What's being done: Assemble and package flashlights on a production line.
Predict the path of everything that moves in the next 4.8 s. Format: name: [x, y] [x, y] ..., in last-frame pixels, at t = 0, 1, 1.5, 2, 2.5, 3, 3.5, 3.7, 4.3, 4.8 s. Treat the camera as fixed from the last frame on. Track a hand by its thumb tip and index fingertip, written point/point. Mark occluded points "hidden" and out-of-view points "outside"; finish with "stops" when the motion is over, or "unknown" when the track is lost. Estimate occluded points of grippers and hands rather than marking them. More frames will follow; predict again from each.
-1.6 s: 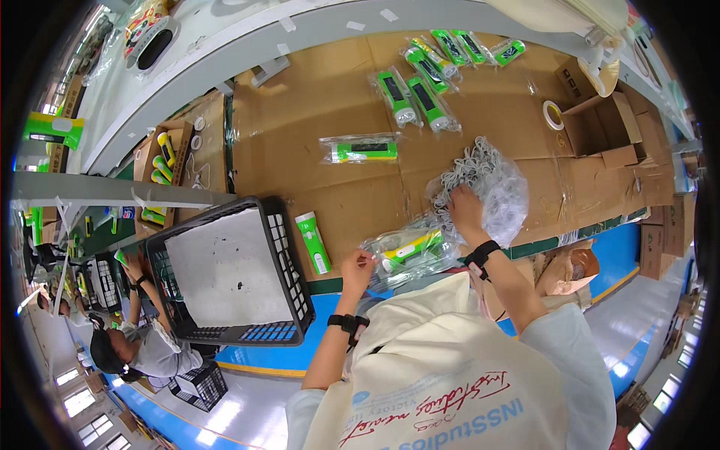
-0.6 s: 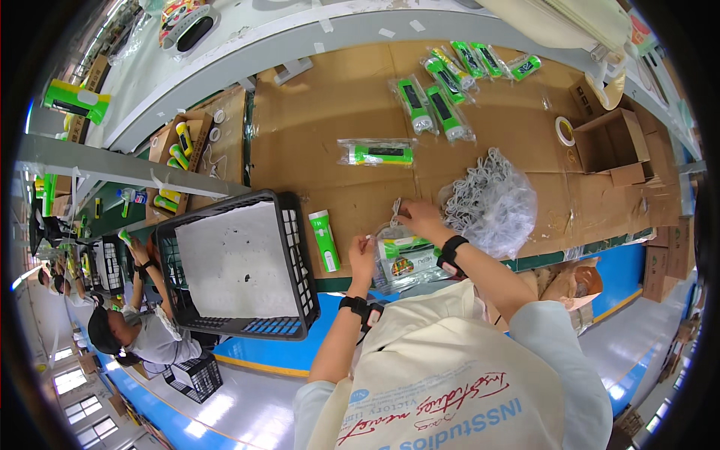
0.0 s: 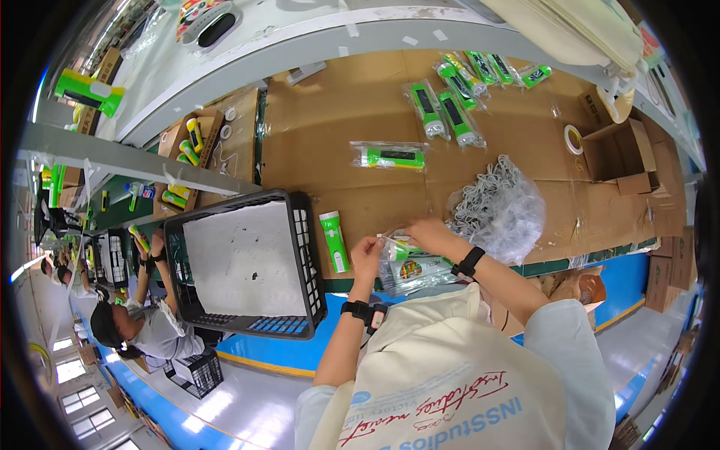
green and yellow flashlight: [405, 247] [416, 264] [434, 204] [520, 122] stops
clear plastic bag: [394, 245] [412, 266] [430, 203] [520, 122] stops
clear plastic bag: hidden hidden hidden hidden hidden hidden [415, 255] [408, 230] [415, 278] [394, 295]
stack of clear printed bags: [419, 271] [419, 271] [424, 262] [418, 257] [417, 253] [419, 253] [415, 259] stops
left hand: [382, 241]/[382, 242] [380, 267]/[381, 268] [398, 266]/[387, 248] [408, 290]/[419, 250] [407, 277]/[418, 247] [405, 271]/[410, 262] [406, 274]/[409, 267] [407, 276]/[410, 269] [409, 275]/[407, 273] [364, 305]/[369, 297]
right hand: [410, 241]/[412, 237] [433, 268]/[444, 259] [475, 194]/[474, 195] [440, 283]/[430, 269] [433, 279]/[426, 264] [430, 268]/[428, 259] [430, 271]/[425, 263] [435, 235]/[436, 230] [418, 274]/[424, 268] [425, 285]/[427, 280]

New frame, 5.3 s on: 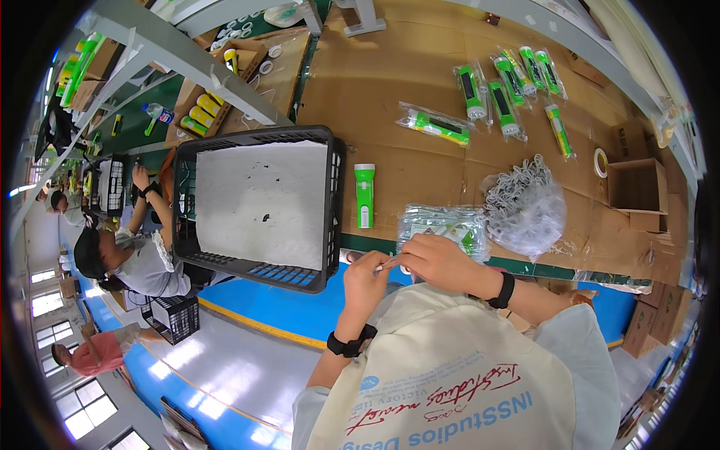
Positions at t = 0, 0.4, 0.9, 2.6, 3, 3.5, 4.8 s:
green and yellow flashlight: [364, 196] [364, 196] [364, 196] [429, 212] [444, 228] [425, 232] [456, 214]
clear plastic bag: [394, 265] [396, 274] [388, 262] [440, 242] [448, 253] [422, 225] [442, 218]
left hand: [388, 264]/[388, 262] [383, 273]/[385, 265] [382, 271]/[375, 269] [440, 255]/[436, 249] [444, 254]/[439, 249] [413, 244]/[416, 227] [406, 215]/[406, 212]
right hand: [412, 271]/[409, 265] [401, 257]/[399, 262] [393, 266]/[408, 251] [434, 232]/[438, 193] [456, 238]/[451, 208] [440, 224]/[433, 209] [412, 216]/[414, 206]

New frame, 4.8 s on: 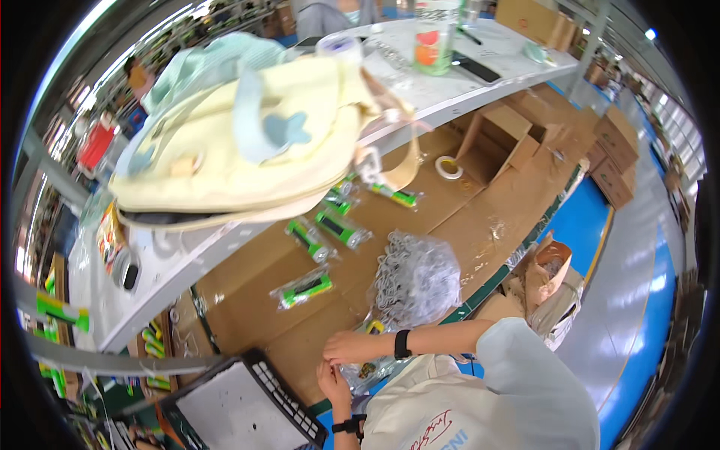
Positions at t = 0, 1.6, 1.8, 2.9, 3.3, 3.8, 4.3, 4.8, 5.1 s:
green and yellow flashlight: hidden hidden hidden hidden hidden outside outside [194, 432] [198, 417]
left hand: [337, 364]/[336, 361] [293, 343]/[278, 336] [311, 388]/[301, 383] [334, 373]/[330, 367] [326, 416]/[318, 413] outside outside [223, 417]/[216, 418] [234, 402]/[227, 404]
right hand: [336, 366]/[333, 357] [306, 327]/[285, 321] [323, 310]/[305, 300] [389, 305]/[377, 297] [358, 359]/[343, 354] [304, 393]/[284, 369] [294, 396]/[277, 384] [160, 367]/[151, 351] [120, 327]/[115, 314]

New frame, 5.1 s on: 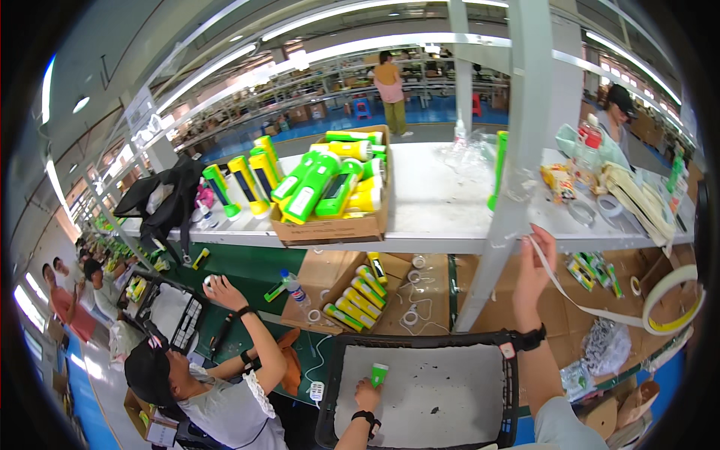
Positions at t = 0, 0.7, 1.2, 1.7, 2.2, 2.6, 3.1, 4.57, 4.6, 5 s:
green and yellow flashlight: [377, 377] [341, 411] outside outside outside outside [305, 436] outside outside [436, 444]
masking tape roll: [673, 301] [651, 302] hidden hidden hidden hidden hidden hidden hidden hidden
left hand: [383, 385]/[368, 382] [359, 392]/[367, 393] outside/[324, 431] outside outside outside/[331, 446] [333, 399]/[332, 395] [343, 424]/[337, 418] [349, 424]/[341, 419] [427, 418]/[439, 420]
right hand: [525, 240]/[532, 228] [456, 364]/[462, 362] outside outside outside outside [402, 426]/[407, 430] [528, 256]/[540, 240] [523, 269]/[536, 252] [553, 432]/[566, 421]

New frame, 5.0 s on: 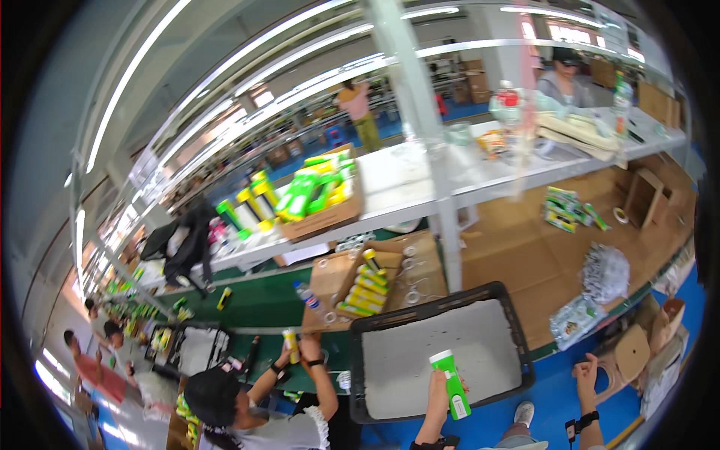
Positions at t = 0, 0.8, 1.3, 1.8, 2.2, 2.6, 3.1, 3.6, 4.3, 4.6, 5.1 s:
green and yellow flashlight: [451, 384] [550, 360] [540, 326] [542, 302] [542, 302] [542, 302] [542, 302] [542, 302] [531, 302] [532, 281] [570, 284]
clear plastic bag: hidden hidden hidden [574, 307] [590, 309] [586, 335] [586, 329] [585, 328] [543, 367] [541, 352] [571, 310]
left hand: [440, 369]/[454, 372] [550, 360]/[543, 355] [539, 329]/[532, 330] [570, 300]/[565, 294] [582, 317]/[580, 318] [582, 351]/[580, 354] [589, 332]/[582, 333] [585, 324]/[578, 322] [537, 363]/[535, 366] [541, 354]/[541, 355] [577, 315]/[574, 311]
right hand: [577, 368]/[586, 354] [599, 361]/[598, 356] [578, 341]/[572, 333] [583, 308]/[583, 307] [598, 299]/[598, 300] [592, 319]/[588, 320] [594, 331]/[591, 327] [589, 324]/[579, 330] [537, 305]/[525, 306] [532, 277]/[523, 271] [569, 302]/[559, 282]

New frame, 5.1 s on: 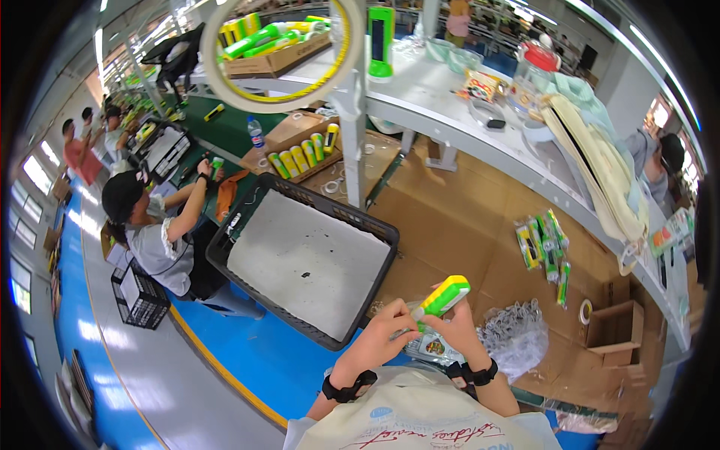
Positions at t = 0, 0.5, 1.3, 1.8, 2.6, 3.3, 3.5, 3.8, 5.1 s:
green and yellow flashlight: [441, 300] [470, 317] [455, 335] [487, 336] [459, 337] [467, 336] [465, 337] [458, 334] [451, 315]
clear plastic bag: [416, 326] [442, 329] [451, 347] [475, 335] [446, 334] [453, 334] [451, 335] [445, 331] [446, 316]
coiled white cord: hidden hidden hidden hidden [516, 307] [503, 307] [478, 323] [455, 325] hidden
left hand: [417, 337]/[417, 331] [445, 361]/[443, 355] [442, 353]/[443, 346] [457, 343]/[460, 339] [428, 334]/[425, 332] [438, 333]/[435, 331] [439, 333]/[436, 331] [441, 332]/[438, 330] [420, 293]/[419, 289]
right hand: [426, 316]/[438, 288] [461, 315]/[475, 302] [460, 345]/[460, 328] [462, 343]/[462, 339] [519, 310]/[522, 304] [508, 306]/[509, 302] [483, 328]/[482, 323] [461, 335]/[462, 332] [479, 327]/[481, 327]

